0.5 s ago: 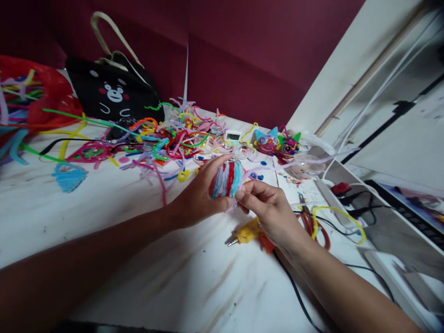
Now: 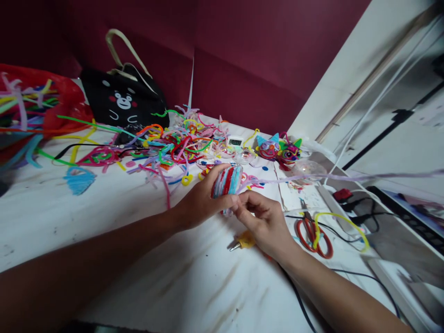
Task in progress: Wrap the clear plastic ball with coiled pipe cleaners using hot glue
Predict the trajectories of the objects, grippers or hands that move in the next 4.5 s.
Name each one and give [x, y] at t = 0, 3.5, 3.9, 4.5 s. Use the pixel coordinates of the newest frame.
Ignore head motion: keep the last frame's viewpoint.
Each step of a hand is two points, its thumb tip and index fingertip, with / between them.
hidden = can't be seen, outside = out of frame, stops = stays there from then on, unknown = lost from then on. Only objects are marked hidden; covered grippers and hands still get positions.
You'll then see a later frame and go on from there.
long lilac pipe cleaner: [340, 177] [308, 165] [334, 199] [325, 207]
yellow hot glue gun: [247, 240] [247, 240] [247, 240] [263, 234]
left hand: [235, 197]/[229, 166] [228, 183]/[224, 162] [231, 193]/[228, 166] [229, 197]/[231, 166]

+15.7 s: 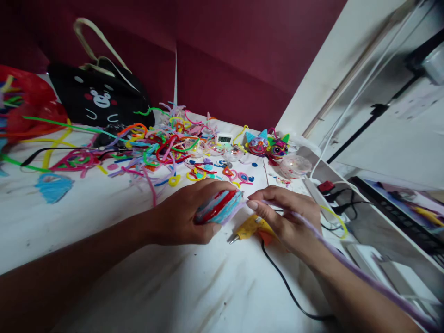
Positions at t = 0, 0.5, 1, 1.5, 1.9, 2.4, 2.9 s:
ball wrapped in red and blue pipe cleaners: [221, 207] [222, 212] [224, 211] [228, 214] [228, 209] stops
long lilac pipe cleaner: [333, 250] [340, 221] [337, 209] [327, 224] [327, 236] [325, 240] [324, 244]
left hand: [215, 223]/[236, 192] [213, 226]/[240, 195] [211, 228]/[238, 192] [216, 237]/[244, 199] [230, 227]/[241, 191] [231, 228]/[241, 195] [230, 229]/[236, 194]
right hand: [250, 203]/[250, 204] [242, 209]/[249, 204] [247, 206]/[253, 203] [252, 211]/[263, 208] [246, 216]/[262, 215] [242, 223]/[260, 218] [236, 230]/[256, 220]

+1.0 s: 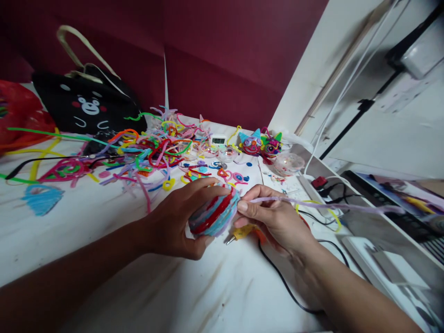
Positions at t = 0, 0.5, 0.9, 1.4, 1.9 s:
long lilac pipe cleaner: [323, 205] [315, 220] [314, 232] [313, 236] [313, 240]
left hand: [205, 231]/[228, 193] [210, 239]/[235, 200] [224, 229]/[232, 193] [225, 229]/[233, 196] [224, 230]/[228, 195]
right hand: [237, 208]/[244, 203] [243, 212]/[255, 208] [237, 217]/[254, 215] [233, 224]/[252, 218] [228, 231]/[248, 220]

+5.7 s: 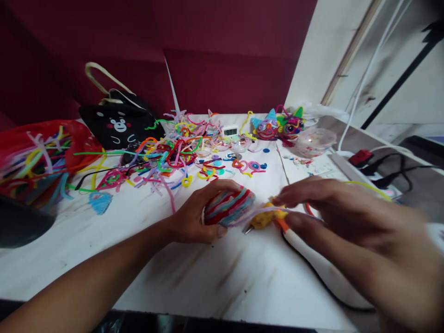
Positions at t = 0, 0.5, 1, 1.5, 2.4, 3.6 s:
long lilac pipe cleaner: hidden hidden [289, 213] [330, 190] [304, 252] [287, 233]
yellow hot glue gun: [267, 216] [267, 216] [267, 216] [267, 216] [276, 213] [318, 208]
left hand: [227, 237]/[240, 191] [224, 233]/[246, 196] [223, 234]/[242, 194] [217, 223]/[232, 184] [217, 231]/[237, 205] [218, 233]/[234, 199]

